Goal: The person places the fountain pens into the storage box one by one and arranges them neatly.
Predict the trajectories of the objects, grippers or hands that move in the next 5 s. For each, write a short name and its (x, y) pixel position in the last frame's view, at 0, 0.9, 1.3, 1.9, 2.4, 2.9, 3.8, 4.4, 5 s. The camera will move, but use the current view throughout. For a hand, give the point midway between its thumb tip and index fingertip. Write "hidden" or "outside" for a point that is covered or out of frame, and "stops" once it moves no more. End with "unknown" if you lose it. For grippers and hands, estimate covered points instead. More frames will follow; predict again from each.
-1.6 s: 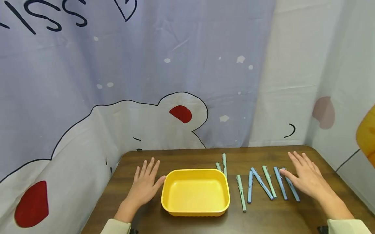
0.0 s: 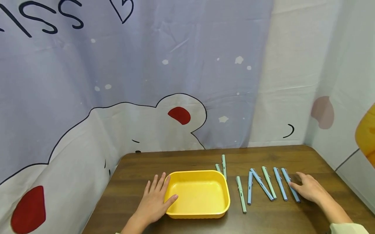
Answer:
blue fountain pen: (291, 185) (292, 185) (291, 184) (289, 182) (284, 181) (272, 180) (247, 180) (233, 179) (218, 180)
right hand: (289, 176) (285, 180) (285, 180) (283, 176) (278, 176) (266, 175) (242, 171) (228, 171) (215, 172)

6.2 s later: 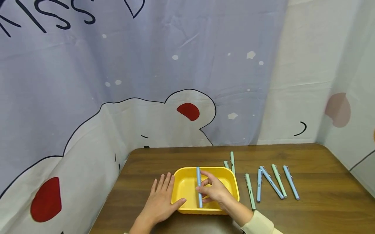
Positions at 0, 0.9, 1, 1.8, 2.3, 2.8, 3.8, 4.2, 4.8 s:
blue fountain pen: (199, 187) (191, 189) (190, 190) (186, 192) stops
right hand: (195, 178) (188, 182) (187, 183) (184, 188) (183, 189) (183, 188) (190, 186) (201, 178) (221, 172)

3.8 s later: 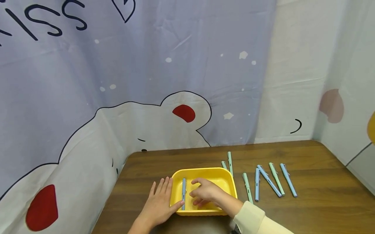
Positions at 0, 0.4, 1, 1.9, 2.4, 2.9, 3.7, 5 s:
right hand: (188, 188) (198, 180) (218, 173) (244, 171) (261, 168) (275, 168) (280, 171) (280, 172)

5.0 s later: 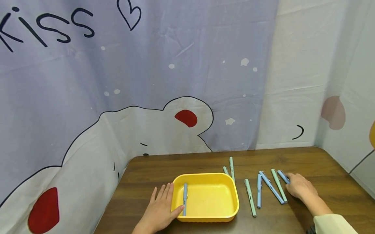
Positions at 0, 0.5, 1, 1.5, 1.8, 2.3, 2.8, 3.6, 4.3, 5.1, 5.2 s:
blue fountain pen: (291, 185) (291, 182) (291, 178) (288, 177) (284, 176) (276, 176) (270, 174) (260, 178) (249, 181) (235, 182) (233, 183)
right hand: (283, 178) (284, 176) (285, 170) (282, 167) (277, 166) (269, 168) (264, 167) (254, 171) (243, 174) (230, 172) (229, 172)

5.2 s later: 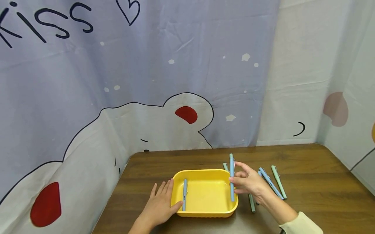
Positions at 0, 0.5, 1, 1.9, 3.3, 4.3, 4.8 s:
blue fountain pen: (232, 179) (223, 180) (217, 184) (205, 191) (193, 194) (190, 195) (190, 195)
right hand: (228, 169) (220, 170) (214, 173) (202, 182) (189, 188) stops

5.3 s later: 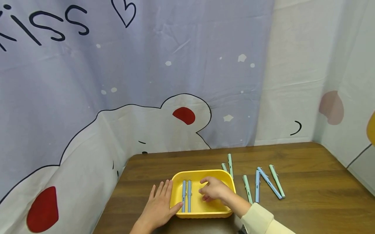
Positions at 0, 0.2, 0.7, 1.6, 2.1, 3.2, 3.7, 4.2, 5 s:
right hand: (197, 186) (201, 183) (212, 177) (238, 169) (256, 168) (269, 170) stops

